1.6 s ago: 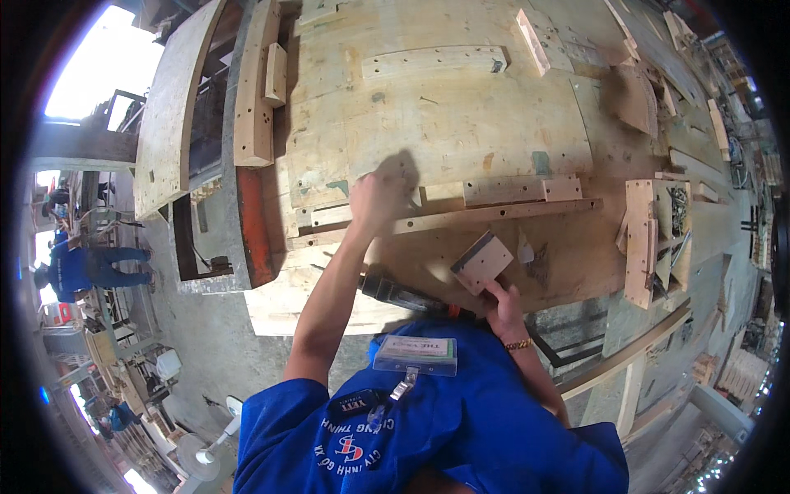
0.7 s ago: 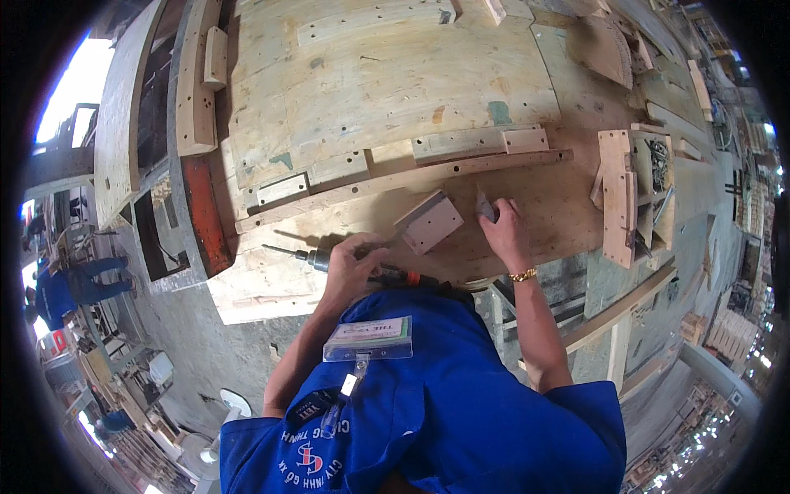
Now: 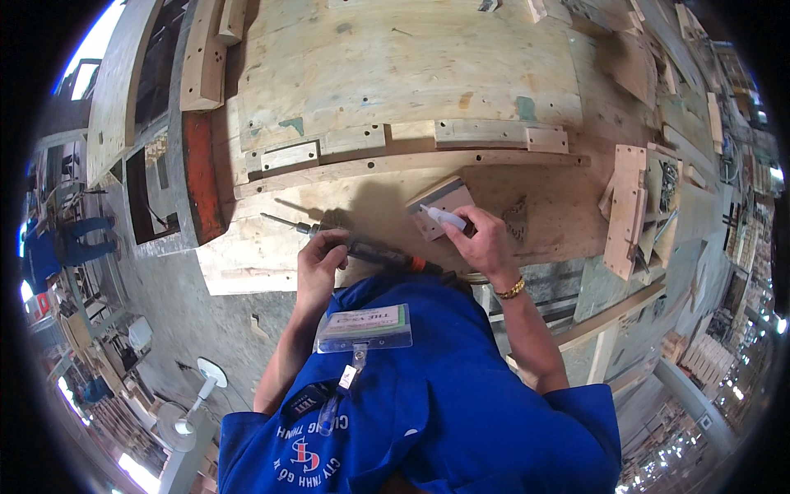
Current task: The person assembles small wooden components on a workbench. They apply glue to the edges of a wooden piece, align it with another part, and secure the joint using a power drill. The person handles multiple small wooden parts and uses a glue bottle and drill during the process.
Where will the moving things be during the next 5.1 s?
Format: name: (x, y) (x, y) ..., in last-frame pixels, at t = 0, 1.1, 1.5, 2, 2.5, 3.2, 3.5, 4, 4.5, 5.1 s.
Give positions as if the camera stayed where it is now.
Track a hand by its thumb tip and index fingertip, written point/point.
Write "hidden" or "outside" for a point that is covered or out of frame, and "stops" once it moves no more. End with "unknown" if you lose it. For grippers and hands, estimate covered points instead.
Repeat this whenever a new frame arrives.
small wooden block with holes: (441, 207) (441, 207) (441, 207) (441, 207) (441, 207) (441, 209) (441, 209) (441, 209) (426, 214) (415, 221)
small white glue bottle: (448, 220) (487, 202) (501, 203) (518, 205) stops
thin dark strip: hidden (368, 229) (436, 231) (431, 209) (438, 204) (435, 200) (435, 199) (434, 197) hidden hidden
left hand: (344, 248)/(347, 236) (358, 249)/(361, 238) (402, 250)/(411, 240) (412, 231)/(415, 225) (412, 221)/(412, 218) (407, 213)/(400, 214) (407, 212)/(400, 211) (411, 209)/(404, 204) (401, 207)/(398, 199) (414, 222)/(410, 216)
right hand: (448, 223)/(456, 216) (487, 204)/(494, 202) (490, 199)/(490, 196) (468, 193)/(464, 195) (464, 191)/(465, 191) (463, 185)/(470, 188) (462, 184)/(471, 187) (452, 184)/(478, 193) (427, 199)/(433, 185) (413, 205)/(419, 203)

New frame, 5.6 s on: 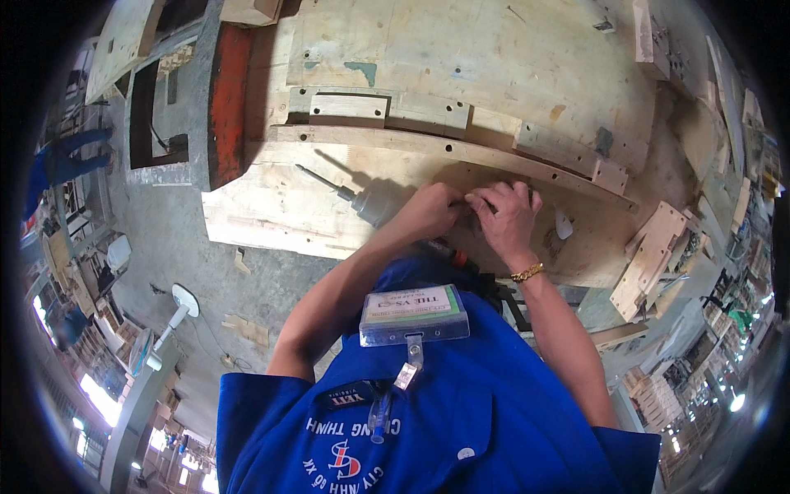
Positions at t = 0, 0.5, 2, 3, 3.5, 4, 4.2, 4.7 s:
small wooden block with holes: (467, 214) (485, 227) (507, 208) (502, 212) (510, 209) outside outside outside
left hand: (465, 208)/(460, 208) (468, 234)/(467, 216) (477, 211)/(472, 205) (476, 210)/(507, 198) (487, 236)/(499, 185) outside outside outside
right hand: (469, 197)/(478, 196) (475, 201)/(483, 198) (485, 229)/(486, 215) (529, 222)/(531, 193) (536, 223)/(539, 208) outside outside outside

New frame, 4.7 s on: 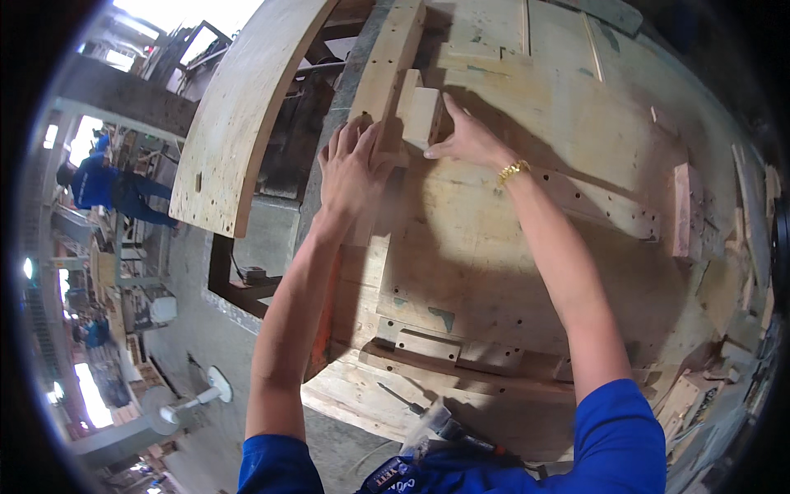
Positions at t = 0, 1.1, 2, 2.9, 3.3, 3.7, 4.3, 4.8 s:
grey power drill: (444, 426) (444, 426) (458, 418) (598, 477) (628, 481) (637, 476) (628, 481) (541, 485)
dark metal screw: hidden hidden hidden hidden hidden hidden (673, 433) (541, 408)
left hand: (381, 161)/(376, 124) (372, 159)/(392, 127) (448, 381)/(474, 365) (613, 449)/(631, 449) (668, 432)/(671, 431) (650, 437)/(648, 434) (667, 435)/(675, 429) (538, 403)/(546, 396)
right hand: (422, 152)/(442, 96) (418, 156)/(434, 96) (470, 438)/(490, 423) outside/(592, 481) outside/(620, 480) outside/(629, 475) outside/(610, 482) outside/(550, 457)

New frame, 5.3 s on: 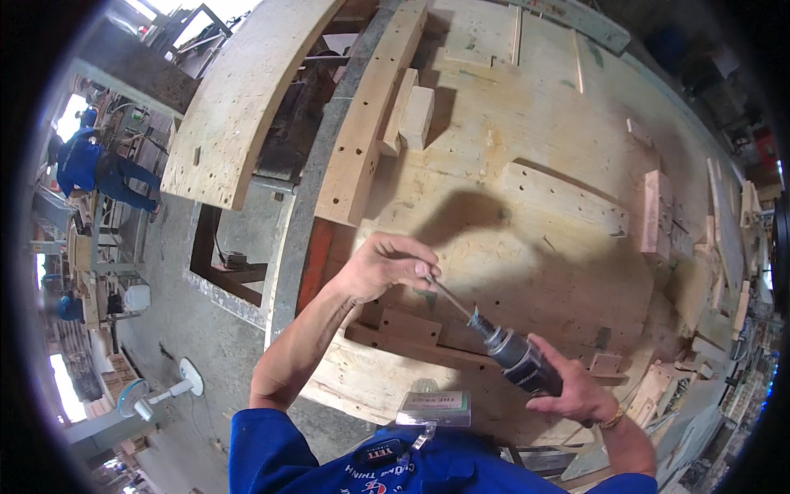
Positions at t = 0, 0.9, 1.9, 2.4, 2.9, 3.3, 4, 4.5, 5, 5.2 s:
grey power drill: (525, 363) (555, 164) (519, 126) (514, 127) (507, 122) stops
dark metal screw: (428, 277) (448, 112) (433, 99) (429, 102) (429, 100) (429, 100) (428, 100) (429, 100) hidden hidden
left hand: (424, 267)/(434, 259) (415, 114)/(386, 90) (414, 122)/(391, 75) (417, 121)/(399, 73) (423, 115)/(404, 68) (425, 115)/(403, 67) (429, 114)/(403, 68) (417, 116)/(403, 68) stops
right hand: (527, 408)/(536, 333) (572, 200)/(555, 140) (538, 153)/(517, 107) (533, 152)/(512, 107) (528, 145)/(506, 102) (526, 145)/(505, 101) (523, 144)/(502, 104) stops

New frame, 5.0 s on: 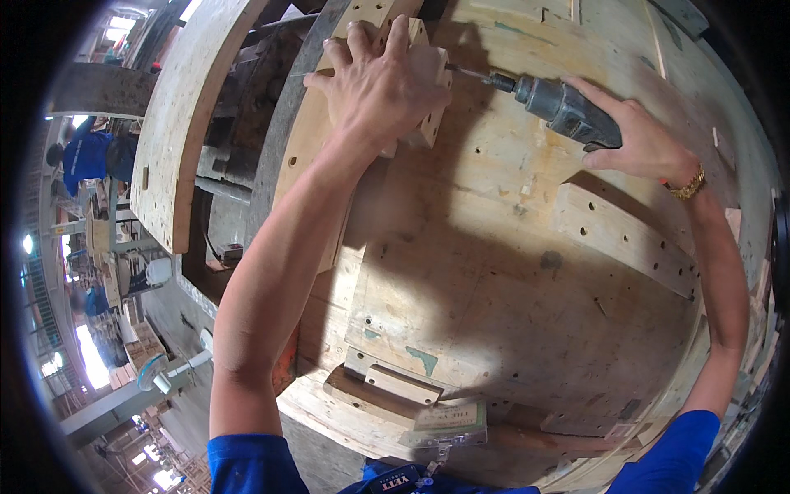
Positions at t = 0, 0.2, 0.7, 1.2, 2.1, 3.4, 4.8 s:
grey power drill: (568, 111) (566, 113) (712, 313) outside outside outside outside
left hand: (433, 91)/(402, 19) (432, 95)/(405, 24) (437, 93)/(416, 45) (584, 145)/(577, 102) (646, 451)/(644, 450) (653, 459)/(652, 457) (643, 458)/(643, 455)
right hand: (592, 155)/(567, 77) (589, 158)/(563, 80) (681, 378)/(730, 274) outside outside/(625, 493) outside/(617, 493) outside

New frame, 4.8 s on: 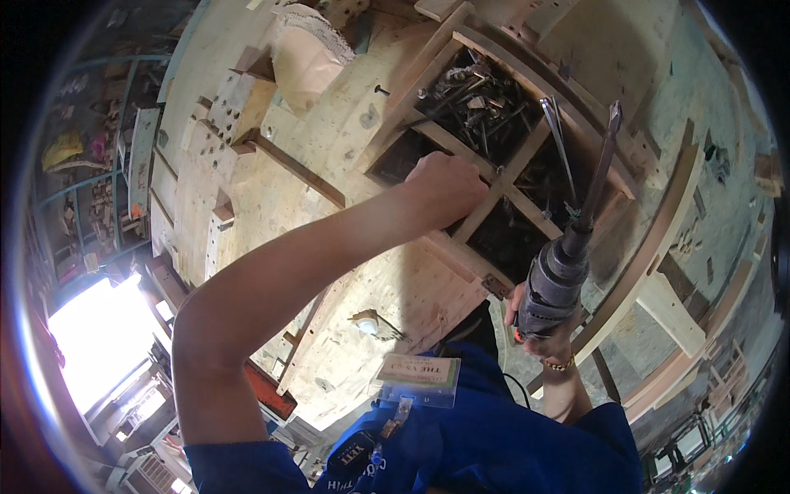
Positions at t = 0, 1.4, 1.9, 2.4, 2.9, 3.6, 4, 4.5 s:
grey power drill: (552, 284) (284, 374) (211, 288) (203, 280) stops
dark metal screw: hidden (246, 369) (208, 312) (204, 310) (205, 308) hidden hidden hidden
left hand: (457, 198)/(451, 198) (243, 369)/(244, 366) (210, 313)/(207, 307) (208, 312)/(203, 304) (209, 327)/(201, 324) (212, 323)/(193, 329) stops
right hand: (518, 350)/(544, 256) (305, 399)/(267, 355) (219, 294)/(201, 278) (209, 282)/(194, 273) (211, 279)/(192, 276) stops

